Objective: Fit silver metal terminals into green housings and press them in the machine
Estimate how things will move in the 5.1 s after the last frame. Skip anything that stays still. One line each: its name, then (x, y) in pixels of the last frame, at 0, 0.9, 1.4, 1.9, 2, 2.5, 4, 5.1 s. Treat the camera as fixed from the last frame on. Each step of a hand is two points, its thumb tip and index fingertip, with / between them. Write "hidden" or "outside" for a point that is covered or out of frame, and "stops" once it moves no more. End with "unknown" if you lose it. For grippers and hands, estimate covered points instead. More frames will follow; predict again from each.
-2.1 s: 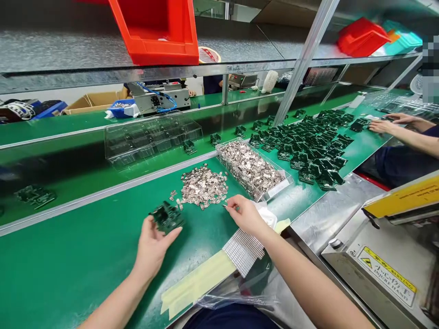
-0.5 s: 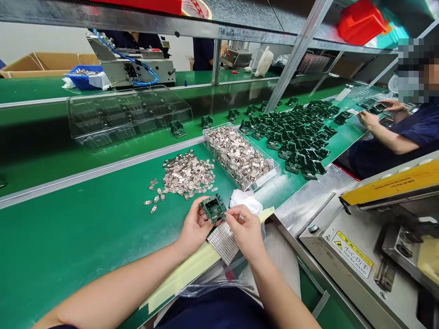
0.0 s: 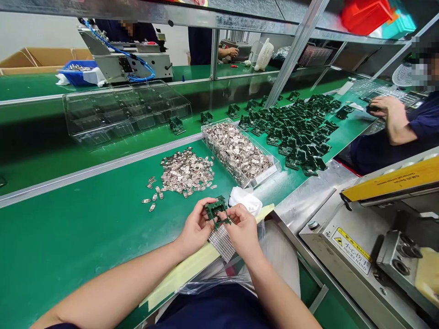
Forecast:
green plastic housing: (218, 212) (214, 219) (227, 239) (240, 216) (239, 215) (240, 215) (278, 252) outside
left hand: (219, 218)/(215, 202) (218, 219)/(212, 208) (232, 241)/(226, 224) (247, 222)/(236, 207) (245, 221)/(235, 206) (245, 221)/(235, 207) (272, 253)/(276, 232) outside
right hand: (220, 212)/(221, 217) (217, 221)/(223, 223) (236, 239)/(238, 242) (244, 243)/(237, 254) (244, 241)/(236, 254) (231, 252)/(233, 267) (292, 285)/(300, 243) outside

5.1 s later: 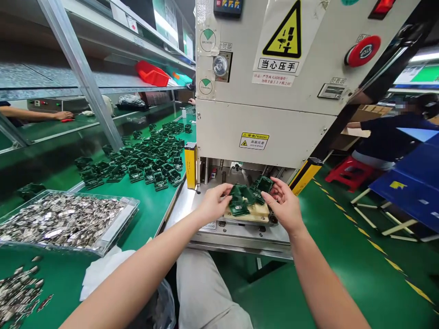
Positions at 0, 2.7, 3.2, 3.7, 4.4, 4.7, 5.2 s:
green plastic housing: (239, 199) outside stops
silver metal terminal: hidden hidden hidden (37, 297) outside outside outside
left hand: (231, 198)/(236, 191) outside unknown

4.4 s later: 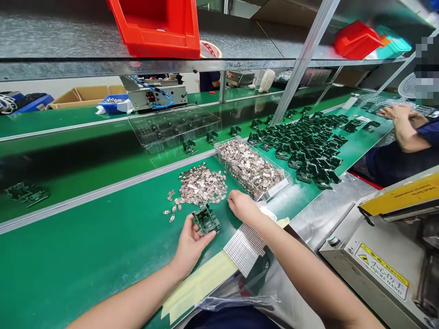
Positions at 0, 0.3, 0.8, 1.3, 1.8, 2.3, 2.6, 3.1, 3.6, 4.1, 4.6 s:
green plastic housing: (206, 220) (212, 221) (215, 226) (213, 227) (214, 233) (237, 248) (261, 236) (266, 227) (266, 224) (263, 226) (264, 231)
silver metal terminal: (226, 214) (226, 224) (221, 231) (224, 232) hidden hidden hidden hidden hidden hidden hidden
left hand: (216, 230)/(202, 218) (216, 232)/(207, 213) (217, 234)/(213, 216) (214, 229)/(211, 219) (215, 233)/(211, 224) (234, 250)/(228, 235) (262, 239)/(252, 224) (267, 229)/(254, 217) (266, 227)/(253, 216) (262, 231)/(256, 218) (262, 237)/(260, 222)
right hand: (231, 199)/(230, 201) (232, 222)/(225, 224) (221, 230)/(221, 235) (225, 233)/(220, 230) (221, 233)/(222, 235) (238, 245)/(242, 251) (281, 253)/(277, 256) (262, 252)/(257, 268) (254, 261)/(251, 279) (286, 253)/(273, 247) (270, 238)/(267, 243)

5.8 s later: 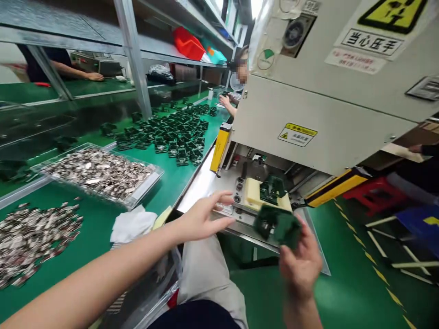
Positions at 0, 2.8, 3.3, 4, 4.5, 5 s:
silver metal terminal: hidden hidden hidden (71, 251) outside outside

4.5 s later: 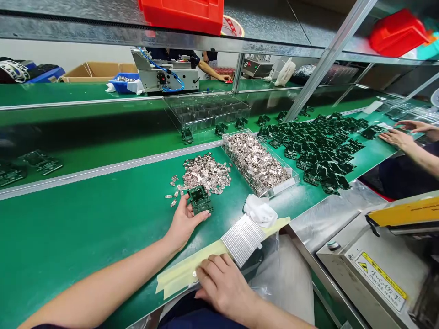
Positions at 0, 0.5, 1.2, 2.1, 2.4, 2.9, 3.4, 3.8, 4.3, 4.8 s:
green plastic housing: (200, 199) (215, 210) (210, 206) (220, 220) (221, 221) (220, 225) (224, 232) (242, 246) (263, 252) (264, 224)
silver metal terminal: (195, 273) (194, 273) hidden (228, 229) (229, 230) hidden hidden hidden hidden hidden
left hand: (210, 211)/(196, 197) (222, 220)/(211, 200) (219, 217)/(208, 198) (222, 230)/(219, 209) (221, 233)/(221, 211) (220, 227)/(219, 213) (223, 233)/(223, 219) (242, 247)/(237, 230) (262, 248)/(256, 230) (266, 225)/(255, 212)
right hand: (195, 286)/(196, 274) (202, 272)/(198, 277) (177, 285)/(180, 284) (232, 229)/(229, 232) (229, 227)/(226, 232) (227, 228)/(227, 231) (228, 235)/(232, 240) (244, 246)/(248, 254) (270, 253)/(270, 257) (260, 246)/(253, 255)

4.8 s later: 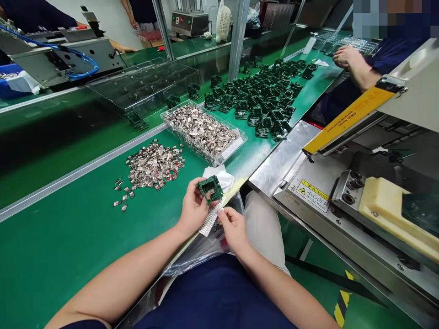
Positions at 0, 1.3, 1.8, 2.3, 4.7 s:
green plastic housing: (210, 190) (214, 193) (214, 196) outside hidden
left hand: (214, 190)/(207, 182) (211, 199)/(210, 184) (211, 201)/(211, 186) (348, 232)/(357, 203) (110, 139)/(91, 132)
right hand: (219, 210)/(217, 219) (216, 197)/(215, 201) (221, 199)/(225, 201) outside (205, 177)/(200, 171)

